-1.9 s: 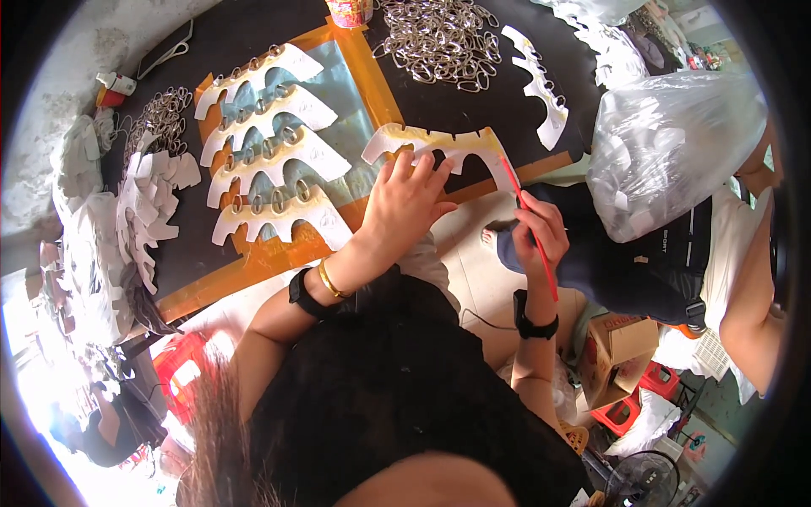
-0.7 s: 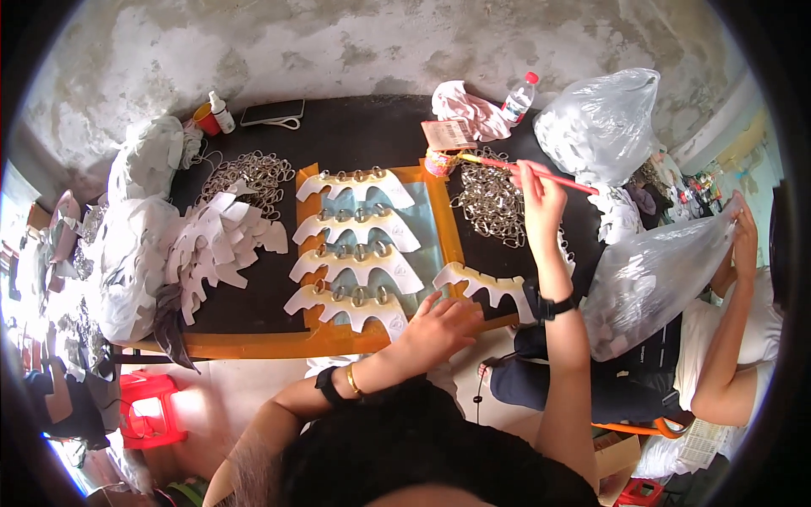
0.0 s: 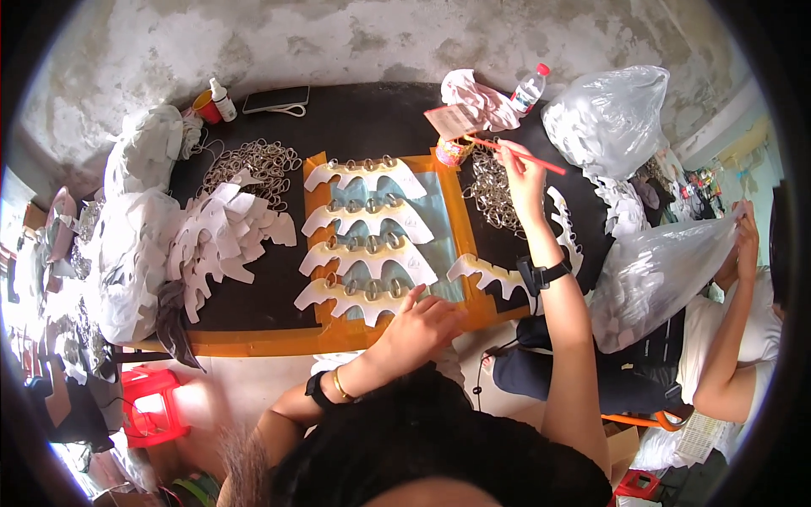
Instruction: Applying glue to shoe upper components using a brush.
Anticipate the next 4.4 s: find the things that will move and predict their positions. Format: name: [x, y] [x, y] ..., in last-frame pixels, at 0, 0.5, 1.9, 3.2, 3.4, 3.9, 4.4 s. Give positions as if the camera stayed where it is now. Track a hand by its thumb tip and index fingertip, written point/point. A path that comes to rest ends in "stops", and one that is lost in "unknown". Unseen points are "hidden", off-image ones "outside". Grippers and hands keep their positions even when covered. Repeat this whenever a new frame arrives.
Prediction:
red glue brush: [513, 153] [503, 169] [501, 180] stops
white shoe upper piece with notched yellow edge: [494, 274] [494, 274] [504, 277] [530, 287] stops
white shoe upper piece with metal rings: hidden hidden [579, 209] [579, 209] [539, 245] [557, 246] [541, 290]
metal ring: hidden hidden [547, 302] [461, 232] stops
left hand: [455, 334]/[463, 314] [451, 328]/[460, 312] [454, 266]/[441, 260] [481, 300]/[474, 289] [471, 307]/[466, 295] [490, 308]/[495, 284] [517, 305]/[514, 289]
right hand: [503, 150]/[500, 143] [496, 179]/[503, 155] [542, 292]/[543, 289] [500, 239]/[499, 235] [570, 229]/[567, 222] [587, 237]/[584, 233] [569, 267]/[562, 257]

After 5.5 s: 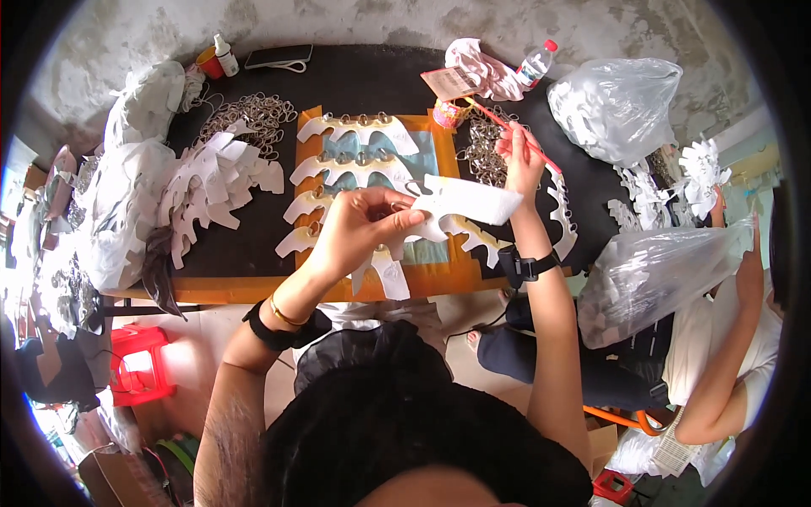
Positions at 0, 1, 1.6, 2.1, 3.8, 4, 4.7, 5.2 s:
red glue brush: [512, 132] [544, 101] [557, 257] [556, 263] [539, 268] stops
white shoe upper piece with metal rings: [437, 209] [449, 217] [455, 220] [454, 233] [460, 233] stops
left hand: [421, 217]/[417, 212] [428, 222]/[429, 211] [429, 230]/[429, 227] [434, 238]/[437, 236] stops
right hand: [519, 131]/[510, 124] [579, 140]/[568, 130] [618, 307]/[621, 287] [620, 295]/[625, 280] [603, 291]/[607, 279] [601, 295]/[605, 281] [590, 299]/[597, 283] [601, 294]/[602, 282]

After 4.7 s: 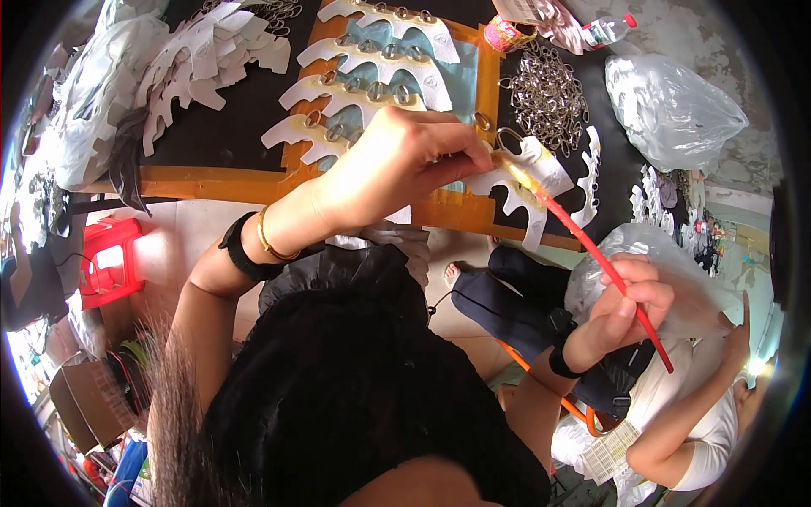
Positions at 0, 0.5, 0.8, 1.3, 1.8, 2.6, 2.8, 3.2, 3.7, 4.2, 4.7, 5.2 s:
red glue brush: [598, 256] [599, 252] [596, 242] [615, 137] [597, 84] [575, 76] stops
white shoe upper piece with metal rings: [509, 169] [511, 170] [510, 167] [488, 166] [467, 141] [477, 128] [496, 146] [496, 147] [496, 142] [495, 141] [486, 143] [484, 144]
left hand: [471, 169]/[479, 162] [470, 171]/[479, 166] [469, 167]/[477, 162] [453, 171]/[460, 167] [426, 151]/[430, 144] [447, 135]/[414, 102] [463, 152]/[435, 118] [465, 172]/[453, 145] [470, 165]/[452, 139] [472, 168]/[464, 135] [469, 166]/[461, 153] [472, 157]/[464, 152]
right hand: [625, 302]/[633, 287] [635, 301]/[636, 287] [631, 288]/[630, 277] [621, 168]/[618, 160] [615, 95]/[599, 85] [624, 148]/[626, 140] [499, 168]/[518, 159] [490, 170]/[504, 166] [495, 164]/[508, 159] [486, 168]/[502, 166] [485, 158]/[500, 160] [486, 157]/[504, 162]

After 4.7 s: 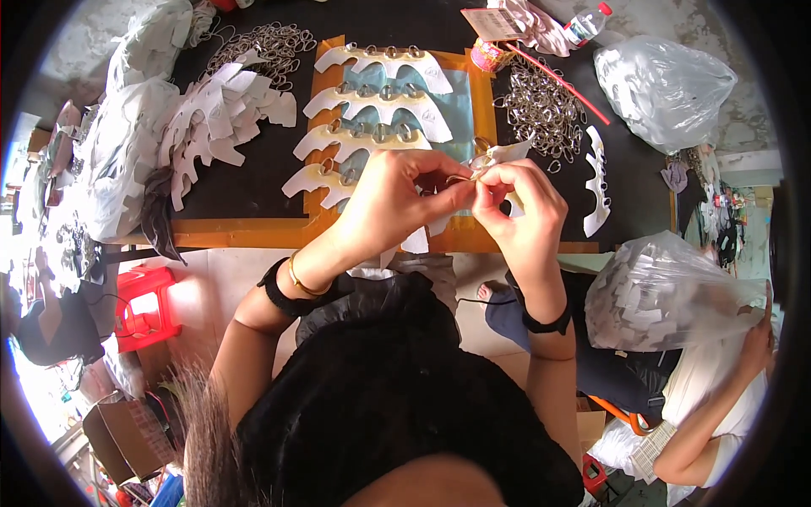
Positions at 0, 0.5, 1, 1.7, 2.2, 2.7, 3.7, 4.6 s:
white shoe upper piece with metal rings: [482, 169] [481, 169] [477, 173] [461, 177] outside outside stops
dark gray cloth: [158, 214] [158, 214] [158, 214] [158, 214] hidden hidden [163, 194] [182, 308]
left hand: [468, 193]/[460, 181] [470, 184]/[464, 179] [470, 182]/[464, 178] [450, 169]/[451, 166] outside outside [164, 209]/[146, 196] [158, 296]/[166, 290]
right hand: [482, 182]/[495, 182] [484, 181]/[500, 183] [479, 184]/[496, 186] [524, 176]/[532, 167] [554, 219]/[549, 217] [560, 229]/[567, 204] [432, 275]/[415, 257] [178, 310]/[170, 293]

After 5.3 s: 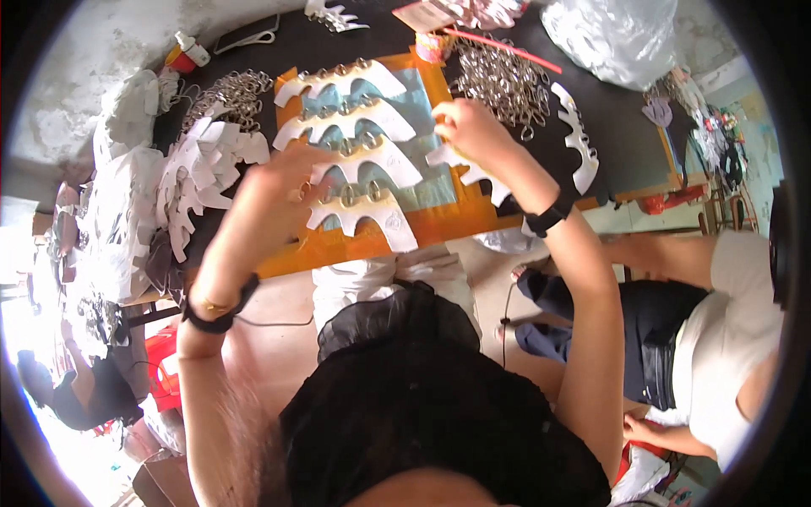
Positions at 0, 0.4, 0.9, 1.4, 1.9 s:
white shoe upper piece with notched yellow edge: [471, 169] [471, 169] [487, 179] [486, 189] [500, 189]
metal ring: [440, 125] [469, 133] [531, 176] [539, 213] [530, 225]
left hand: [328, 186]/[333, 161] [416, 187]/[419, 177] [426, 157]/[414, 141] [431, 156]/[421, 156] [456, 147]/[452, 141]
right hand: [438, 129]/[437, 118] [459, 126]/[460, 120] [536, 166]/[532, 169] [540, 201]/[538, 202] [546, 211]/[540, 216]

